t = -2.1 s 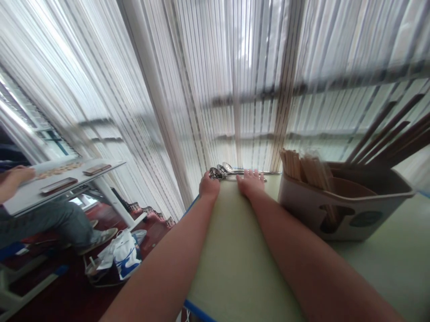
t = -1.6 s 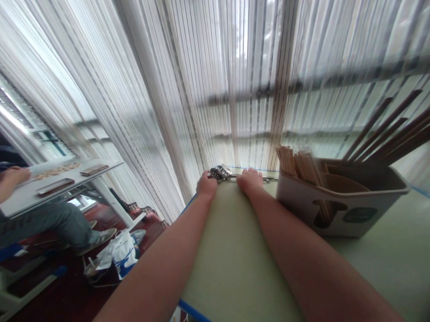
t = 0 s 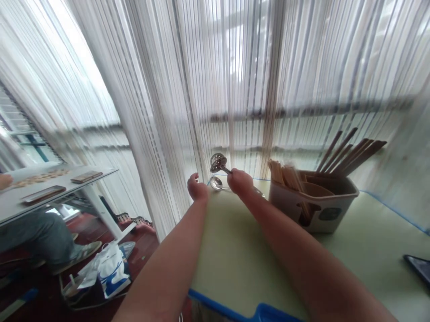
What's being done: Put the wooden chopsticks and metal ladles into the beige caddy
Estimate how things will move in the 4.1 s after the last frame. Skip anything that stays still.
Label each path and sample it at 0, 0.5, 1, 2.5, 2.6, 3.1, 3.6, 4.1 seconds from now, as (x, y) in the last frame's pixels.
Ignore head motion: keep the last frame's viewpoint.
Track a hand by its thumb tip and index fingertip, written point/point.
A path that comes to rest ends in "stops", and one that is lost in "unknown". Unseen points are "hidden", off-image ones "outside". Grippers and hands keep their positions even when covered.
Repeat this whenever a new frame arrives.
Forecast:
slotted metal ladle: (232, 174) (225, 196) (225, 192) hidden (422, 185) (411, 178) (383, 179) (374, 179)
left hand: (200, 186)/(198, 175) (186, 189)/(182, 183) (183, 183)/(181, 177) (297, 207)/(276, 180) (300, 207)/(280, 181) (299, 207)/(281, 188) (298, 208)/(281, 187) (289, 202)/(276, 186)
right hand: (231, 174)/(232, 177) (221, 199)/(223, 200) (223, 191)/(226, 192) unknown

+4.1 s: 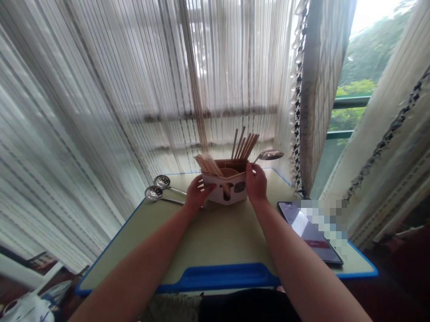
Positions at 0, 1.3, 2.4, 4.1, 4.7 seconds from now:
slotted metal ladle: (169, 200) (169, 200) (169, 200) (189, 199) (197, 197)
left hand: (214, 186)/(207, 176) (216, 187)/(207, 178) (190, 200)/(192, 197) (198, 206)/(202, 202) (188, 193)/(189, 193)
right hand: (249, 165)/(246, 166) (252, 164)/(252, 164) (257, 169)/(257, 173) (214, 209)/(217, 209) (205, 203)/(207, 214)

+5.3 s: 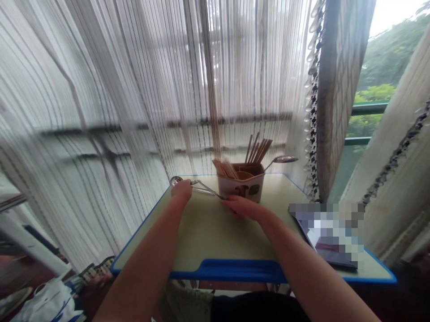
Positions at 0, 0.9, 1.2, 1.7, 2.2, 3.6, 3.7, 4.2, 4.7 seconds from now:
slotted metal ladle: (210, 191) (222, 217) (225, 220) (256, 188) (312, 164) (273, 165) stops
shiny metal ladle: (192, 188) (192, 188) (192, 188) (192, 188) (192, 188) (192, 188) (192, 188) (192, 188) (200, 194)
left hand: (191, 185)/(191, 186) (205, 187)/(208, 185) (210, 186)/(212, 181) (218, 187)/(216, 190) (218, 188)/(216, 193) (219, 190)/(216, 195) (219, 190)/(215, 194) (207, 190)/(208, 187) (199, 194)/(204, 193)
right hand: (222, 202)/(227, 206) (215, 207)/(220, 210) (219, 203)/(223, 207) (266, 166)/(266, 173) (313, 162)/(302, 164) (266, 164)/(269, 172) (265, 165)/(271, 168) (268, 171)/(275, 167) (222, 214)/(219, 211)

